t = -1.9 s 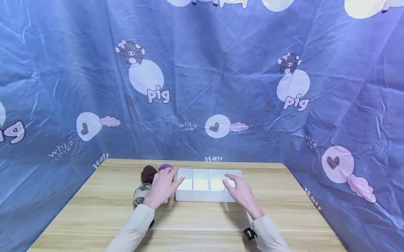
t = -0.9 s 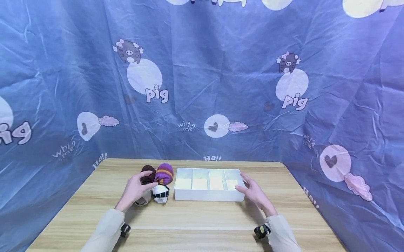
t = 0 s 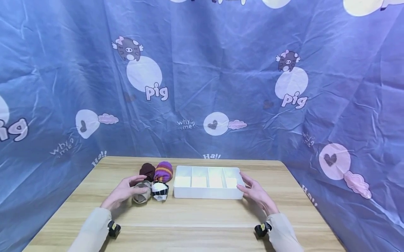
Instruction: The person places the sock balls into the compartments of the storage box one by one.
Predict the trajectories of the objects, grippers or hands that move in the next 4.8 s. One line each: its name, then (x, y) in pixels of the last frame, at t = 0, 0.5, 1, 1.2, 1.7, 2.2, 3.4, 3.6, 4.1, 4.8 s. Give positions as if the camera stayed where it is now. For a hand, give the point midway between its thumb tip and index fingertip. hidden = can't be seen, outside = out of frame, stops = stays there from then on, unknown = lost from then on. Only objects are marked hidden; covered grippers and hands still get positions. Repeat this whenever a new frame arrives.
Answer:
gray camouflage sock ball: (141, 193) (142, 193) (141, 194) (140, 192) (143, 177) (154, 173) (173, 173) (176, 174) (180, 173) (183, 177)
left hand: (148, 185) (148, 188) (146, 189) (146, 187) (147, 172) (156, 169) (179, 171) (182, 172) (186, 170) (190, 175)

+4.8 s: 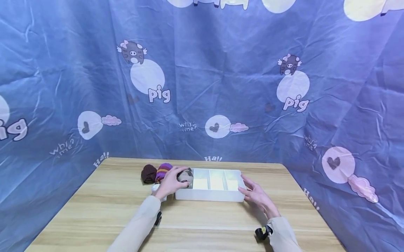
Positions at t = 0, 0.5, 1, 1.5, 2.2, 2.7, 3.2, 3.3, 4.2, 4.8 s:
left hand: (192, 177) (193, 180) (193, 180) (193, 180) (193, 180) (193, 180) (193, 180) (193, 180) (178, 175) (169, 183)

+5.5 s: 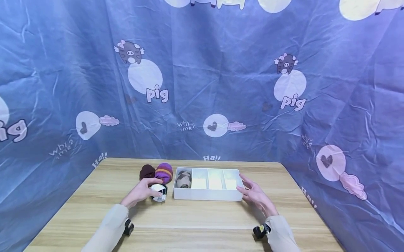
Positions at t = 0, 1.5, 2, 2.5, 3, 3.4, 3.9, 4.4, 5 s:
black and white sock ball: (158, 193) (165, 181) (175, 176) (189, 177) (198, 178) (201, 180) stops
left hand: (165, 191) (171, 179) (181, 174) (195, 174) (206, 177) (208, 178) (208, 181) (208, 181) (206, 177)

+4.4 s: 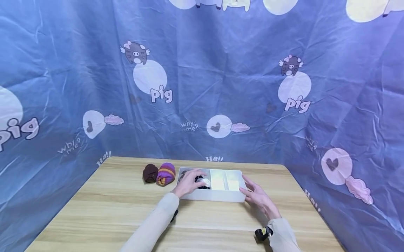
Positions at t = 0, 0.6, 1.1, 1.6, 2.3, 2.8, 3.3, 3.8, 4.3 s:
left hand: (210, 181) (208, 177) (193, 173) (179, 171) (156, 169) (154, 169) (157, 172) (157, 175) (155, 171)

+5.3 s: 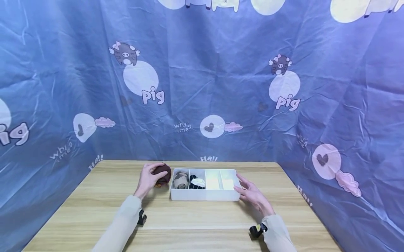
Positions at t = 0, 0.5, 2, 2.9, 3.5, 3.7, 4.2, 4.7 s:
dark maroon sock ball: (162, 174) (167, 172) (196, 173) (211, 176) (212, 179) stops
left hand: (167, 170) (173, 168) (201, 168) (216, 171) (219, 176) (220, 177) (218, 179) (217, 176)

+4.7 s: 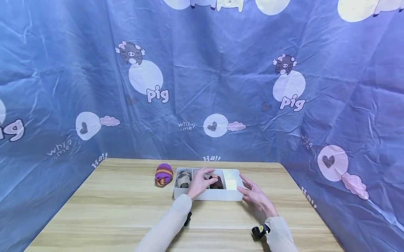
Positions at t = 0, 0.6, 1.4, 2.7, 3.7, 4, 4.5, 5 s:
purple sock ball with orange stripes: (163, 175) (163, 175) (163, 175) (164, 174) (165, 175) (165, 170) (169, 165) (170, 164)
left hand: (220, 176) (206, 173) (176, 167) (168, 169) (171, 173) (169, 167) (173, 162) (175, 162)

